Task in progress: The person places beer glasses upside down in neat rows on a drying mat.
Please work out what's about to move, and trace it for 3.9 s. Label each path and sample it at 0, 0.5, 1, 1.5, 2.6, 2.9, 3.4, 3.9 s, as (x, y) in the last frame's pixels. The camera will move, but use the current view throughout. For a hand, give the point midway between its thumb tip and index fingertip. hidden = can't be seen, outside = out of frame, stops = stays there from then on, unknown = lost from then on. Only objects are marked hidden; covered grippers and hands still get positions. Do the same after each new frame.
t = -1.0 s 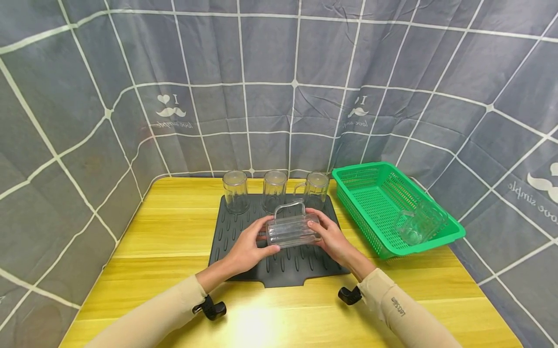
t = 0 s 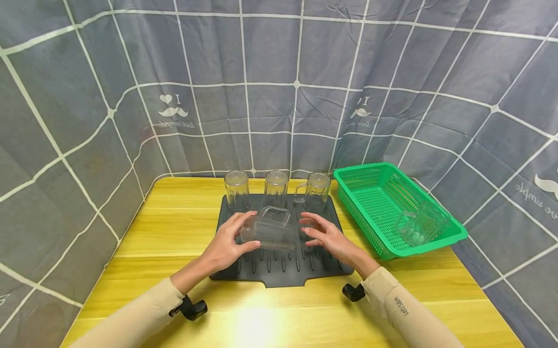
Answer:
clear glass beer mug: (269, 231) (249, 231) (236, 230) (231, 228) stops
left hand: (256, 228) (242, 223) (233, 220) (230, 217) (236, 211) (236, 211) (238, 211) (242, 212)
right hand: (299, 222) (305, 223) (314, 220) (320, 217) (327, 217) (328, 216) (333, 212) (340, 210)

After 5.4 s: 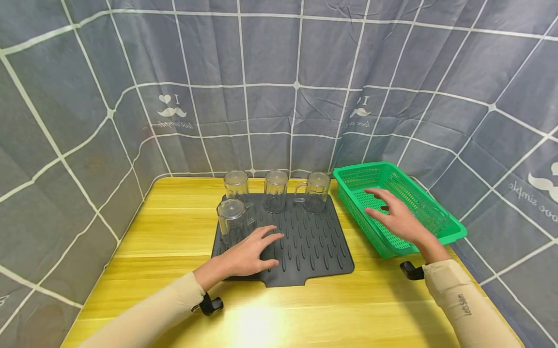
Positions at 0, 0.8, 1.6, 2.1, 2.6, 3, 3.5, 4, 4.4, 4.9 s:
clear glass beer mug: (422, 221) (422, 221) (422, 221) (422, 221) (418, 222) (418, 223) (417, 222) (409, 218) (404, 208) (398, 200)
right hand: (362, 200) (384, 194) (404, 195) (412, 200) (411, 207) (412, 209) (410, 208) (405, 200) (403, 192) (401, 183)

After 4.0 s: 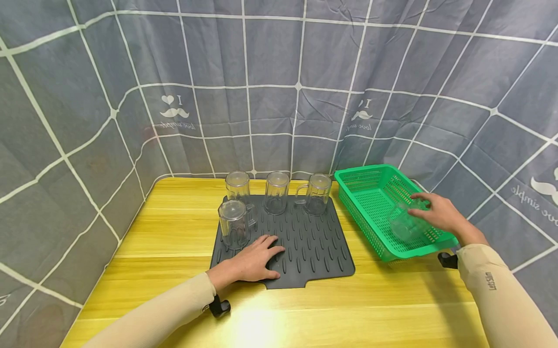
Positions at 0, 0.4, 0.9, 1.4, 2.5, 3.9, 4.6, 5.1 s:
clear glass beer mug: (411, 221) (405, 212) (399, 203) (388, 197) (356, 202) (324, 219) (313, 225) (308, 228)
right hand: (406, 203) (404, 195) (402, 187) (395, 181) (364, 185) (335, 204) (324, 210) (318, 214)

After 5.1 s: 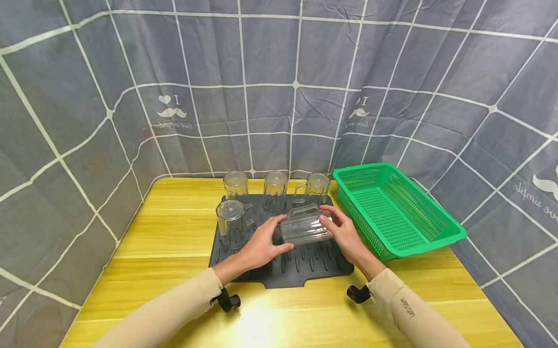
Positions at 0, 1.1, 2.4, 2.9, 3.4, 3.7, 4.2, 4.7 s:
clear glass beer mug: (305, 227) (292, 218) (282, 222) stops
left hand: (288, 230) (284, 213) (286, 212) (287, 212) (288, 210) stops
right hand: (316, 213) (315, 220) (318, 230) stops

